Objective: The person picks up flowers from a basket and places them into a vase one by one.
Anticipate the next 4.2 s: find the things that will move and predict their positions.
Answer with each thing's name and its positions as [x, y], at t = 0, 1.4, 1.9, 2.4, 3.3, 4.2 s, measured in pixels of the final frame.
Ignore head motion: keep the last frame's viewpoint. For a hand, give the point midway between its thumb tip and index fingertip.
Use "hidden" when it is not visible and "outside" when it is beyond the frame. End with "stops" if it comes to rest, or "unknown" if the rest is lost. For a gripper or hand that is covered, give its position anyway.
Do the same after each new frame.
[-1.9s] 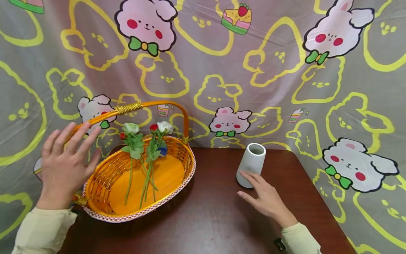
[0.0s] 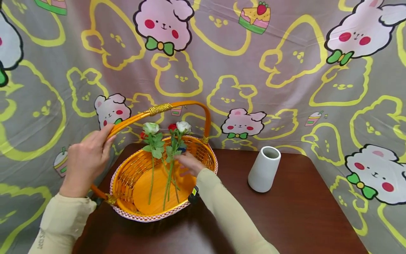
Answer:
pale green rose: [154, 147] [154, 147] [152, 147] [142, 152] [144, 149] [153, 146]
right hand: [177, 156] [152, 160] [148, 167] [145, 169] [142, 161] [150, 164]

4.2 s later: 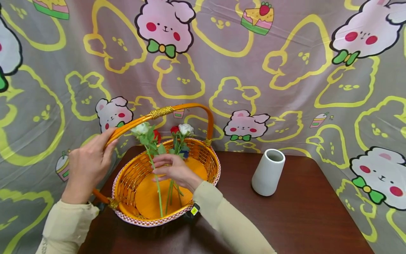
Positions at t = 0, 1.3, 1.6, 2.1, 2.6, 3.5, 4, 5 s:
pale green rose: [150, 152] [194, 151] [205, 150] [226, 147] [240, 145] [260, 139] [272, 133] [300, 120]
right hand: [151, 167] [198, 171] [209, 173] [228, 169] [241, 166] [259, 158] [268, 154] [291, 136]

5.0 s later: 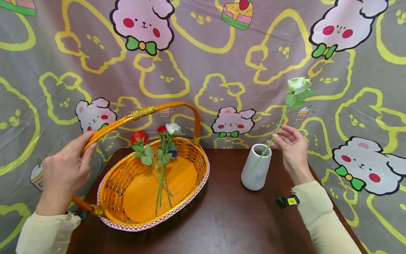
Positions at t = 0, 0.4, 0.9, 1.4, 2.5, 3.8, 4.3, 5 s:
pale green rose: [284, 114] [291, 111] [305, 108] [306, 111] [292, 115] [284, 115] [288, 117] [283, 119]
right hand: [276, 131] [280, 127] [290, 122] [289, 126] [280, 132] [271, 136] [272, 139] [270, 141]

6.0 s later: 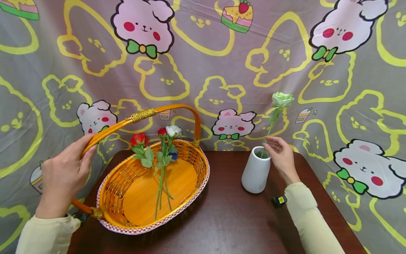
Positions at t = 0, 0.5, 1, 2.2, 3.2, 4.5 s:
pale green rose: [273, 122] [273, 122] [273, 123] [267, 124] [267, 125] [265, 134]
right hand: [265, 141] [265, 136] [265, 141] [261, 143] [262, 140] [289, 158]

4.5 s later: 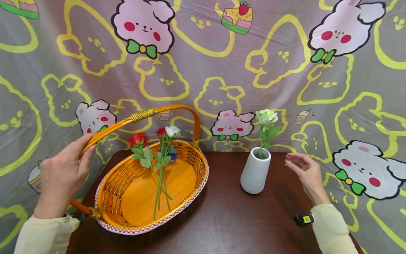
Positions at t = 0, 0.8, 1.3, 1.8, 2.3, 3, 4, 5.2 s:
right hand: [287, 159] [258, 177] [213, 166] [182, 156] [168, 162] [161, 172] [157, 169] [157, 173]

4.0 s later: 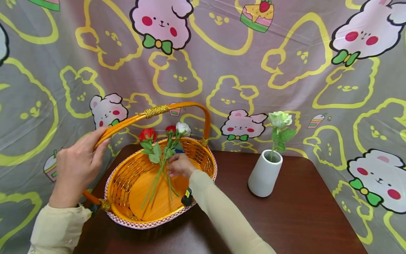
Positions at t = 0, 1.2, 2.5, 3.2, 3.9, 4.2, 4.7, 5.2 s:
white rose: [169, 151] [172, 151] [170, 151] [171, 149] [172, 142] stops
right hand: [166, 166] [166, 169] [167, 167] [169, 163] [171, 160] stops

